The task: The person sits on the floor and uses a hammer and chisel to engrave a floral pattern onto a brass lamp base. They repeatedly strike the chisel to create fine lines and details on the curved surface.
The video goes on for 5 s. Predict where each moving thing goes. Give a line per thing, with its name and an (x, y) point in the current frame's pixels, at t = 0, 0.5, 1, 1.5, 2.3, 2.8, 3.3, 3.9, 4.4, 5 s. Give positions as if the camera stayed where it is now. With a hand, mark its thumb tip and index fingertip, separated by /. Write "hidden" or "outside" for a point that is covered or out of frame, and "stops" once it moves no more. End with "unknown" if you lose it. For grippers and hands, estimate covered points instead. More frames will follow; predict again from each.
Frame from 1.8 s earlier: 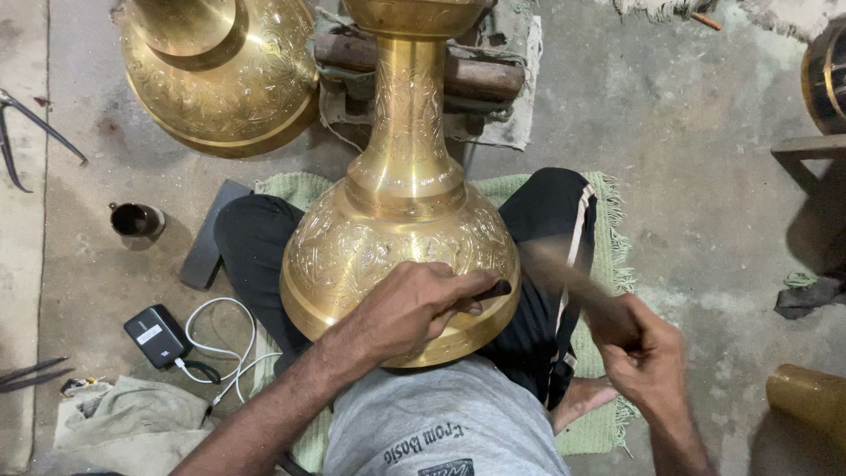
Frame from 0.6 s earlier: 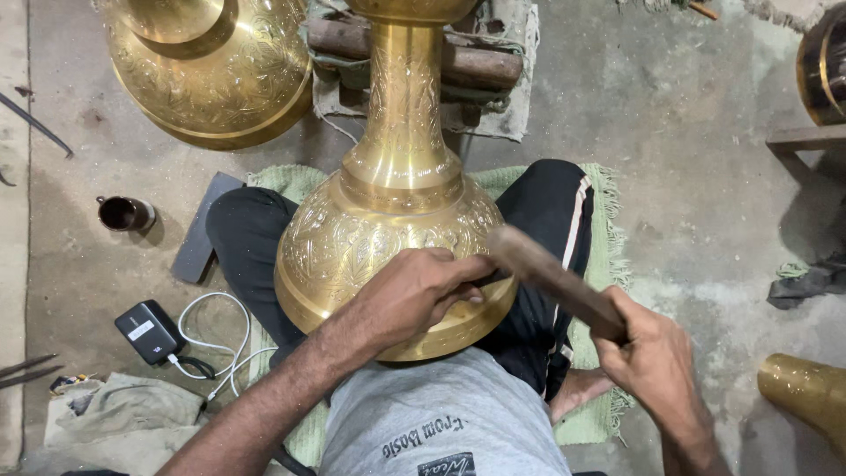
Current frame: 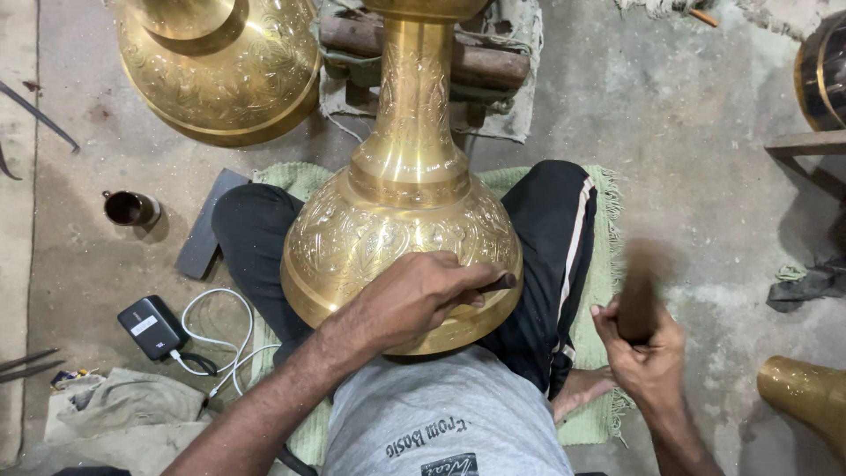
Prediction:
wooden striking stick: (640, 297) (548, 280) (629, 268) (637, 272) (579, 284) (556, 277) (548, 268) (482, 196) (477, 226) (451, 210)
small metal chisel: (497, 283) (475, 278) (477, 278) (476, 278) (475, 282) (434, 249) (363, 254) (378, 272) (390, 279) (377, 281)
left hand: (472, 301)/(504, 267) (456, 293)/(481, 262) (464, 298)/(476, 266) (451, 295)/(478, 262) (454, 299)/(478, 271) (425, 273)/(442, 238) (371, 275)/(371, 245) (389, 284)/(386, 256) (386, 296)/(392, 281) (387, 293)/(385, 278)
right hand: (606, 310)/(617, 307) (587, 327)/(586, 303) (600, 307)/(609, 294) (593, 313)/(607, 311) (613, 324)/(616, 303) (604, 319)/(604, 293) (566, 328)/(584, 294) (572, 195)/(568, 177) (579, 223)/(577, 210) (551, 228)/(539, 196)

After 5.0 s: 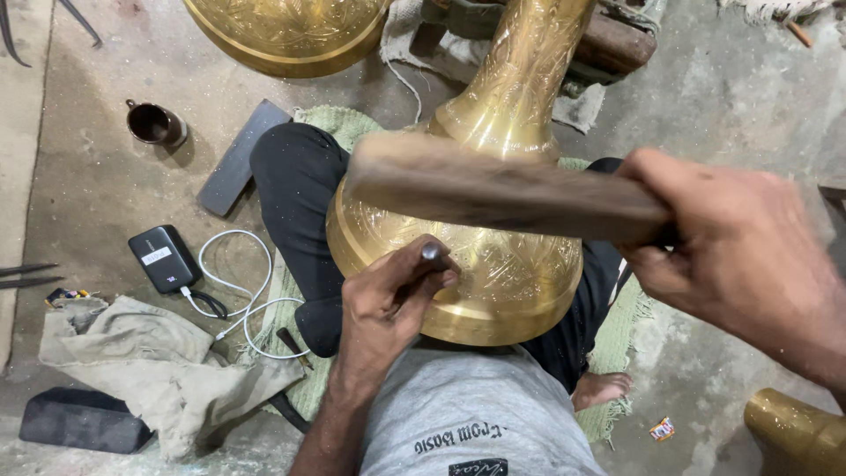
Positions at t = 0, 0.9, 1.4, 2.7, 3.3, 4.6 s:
wooden striking stick: (529, 197) (503, 241) (525, 234) (473, 142) (466, 191) (524, 223)
small metal chisel: (432, 258) hidden hidden (409, 253) (408, 254) hidden
left hand: (441, 273)/(443, 257) (432, 277)/(437, 256) (435, 289)/(445, 274) (426, 260)/(426, 242) (418, 262)/(424, 259) (408, 270)/(419, 258)
right hand: (643, 239)/(638, 202) (638, 233)/(627, 203) (617, 243)/(614, 213) (547, 189)/(543, 165) (608, 204)/(584, 178) (599, 199)/(599, 162)

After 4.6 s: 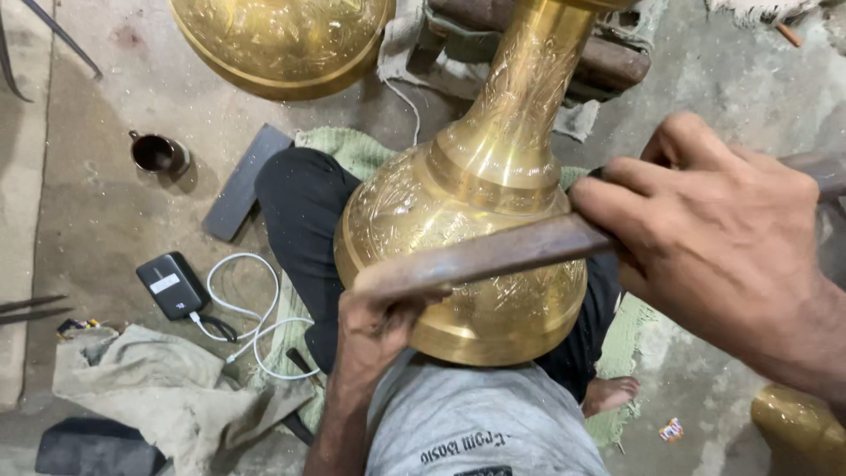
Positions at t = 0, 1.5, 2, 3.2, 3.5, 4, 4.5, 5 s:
wooden striking stick: (529, 246) (515, 197) (532, 199) (588, 292) (666, 322) (572, 257) (570, 239) (530, 257)
small metal chisel: hidden (413, 281) (385, 250) (479, 285) (478, 284) (450, 257) (452, 261) (453, 268)
left hand: (416, 291)/(426, 279) (431, 289)/(429, 266) (401, 267)/(393, 237) (445, 287)/(493, 276) (437, 289)/(485, 272) (437, 272)/(462, 247) (437, 275)/(457, 249) (437, 276)/(456, 270)
right hand: (602, 221)/(600, 186) (628, 207)/(620, 173) (616, 241)/(623, 204) (628, 329)/(638, 285) (634, 325)/(653, 296) (635, 327)/(611, 249) (604, 307)/(602, 220) (603, 294)/(586, 240)

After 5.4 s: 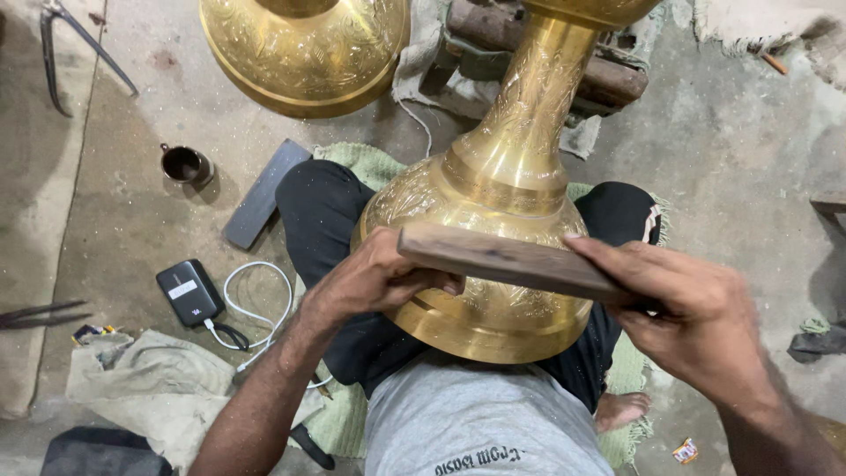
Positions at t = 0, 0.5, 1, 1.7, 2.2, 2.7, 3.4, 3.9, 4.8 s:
wooden striking stick: (529, 266) (523, 265) (555, 215) (564, 226) (554, 227) (582, 243) (574, 227) (593, 221) (542, 251)
small metal chisel: (462, 267) (457, 265) (452, 263) (414, 248) (449, 263) (450, 262) (446, 262) stops
left hand: (451, 283)/(462, 270) (442, 282)/(451, 275) (442, 278)/(466, 256) (420, 269)/(426, 240) (428, 268)/(464, 250) (434, 277)/(461, 253) (428, 274)/(453, 251) (419, 273)/(452, 254) (419, 274)/(451, 256)
right hand: (606, 306)/(584, 244) (622, 293)/(580, 242) (640, 263)/(605, 202) (628, 280)/(625, 209) (627, 273)/(616, 227) (608, 303)/(604, 237) (600, 290)/(617, 222) (593, 296)/(605, 232) (605, 300)/(611, 238)

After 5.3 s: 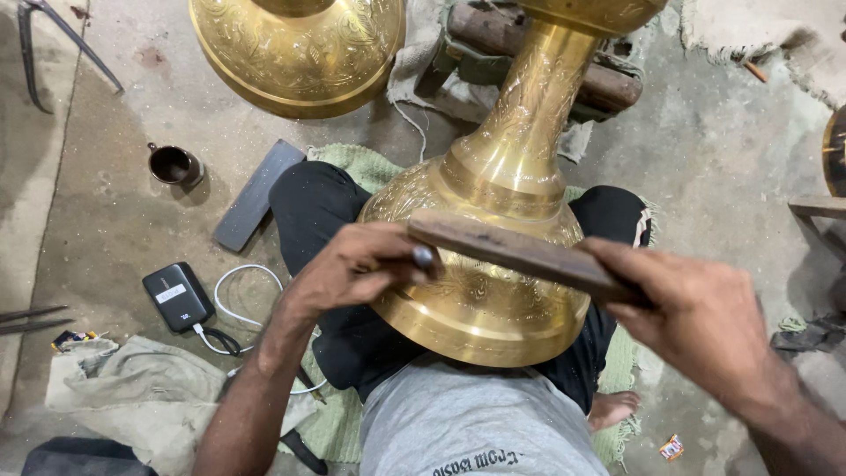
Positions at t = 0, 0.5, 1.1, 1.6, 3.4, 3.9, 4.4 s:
wooden striking stick: (531, 257) (646, 215) (635, 243) (618, 254) hidden (696, 345) (751, 377)
small metal chisel: (424, 259) (439, 270) hidden hidden (425, 267) hidden hidden
left hand: (418, 271)/(437, 269) (443, 283)/(453, 261) (429, 290)/(444, 279) (438, 292)/(452, 277) (429, 284)/(448, 271) unknown
right hand: (598, 297)/(591, 243) (621, 265)/(627, 235) (610, 257)/(599, 244) (621, 258)/(618, 244) (618, 266)/(605, 227) (610, 328)/(628, 313) (624, 265)/(634, 244)

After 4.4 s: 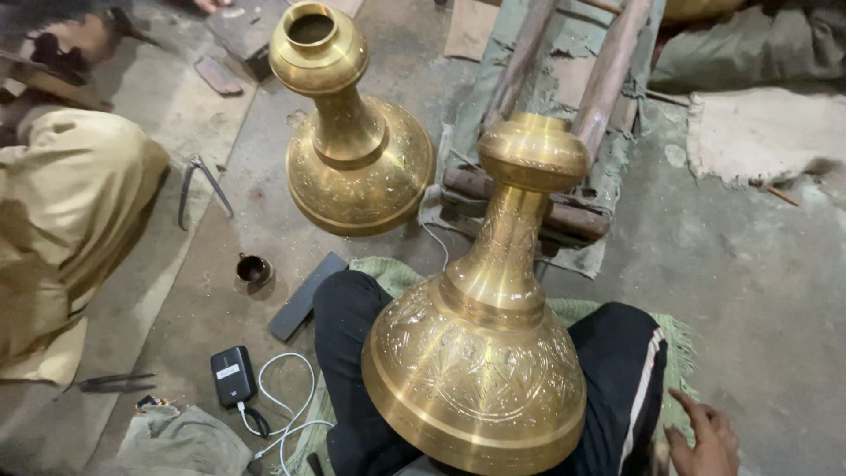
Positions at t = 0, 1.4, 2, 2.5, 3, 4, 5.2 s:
wooden striking stick: (661, 461) (661, 461) (661, 461) (661, 461) (661, 461) (599, 327) (265, 235)
small metal chisel: hidden hidden hidden hidden (304, 399) (404, 332) (406, 351)
right hand: (652, 387)/(662, 365) (566, 82)/(556, 88) (616, 121)/(610, 103) (550, 99)/(558, 104) (667, 357)/(677, 339) (712, 423)/(717, 390) (534, 286)/(512, 264)

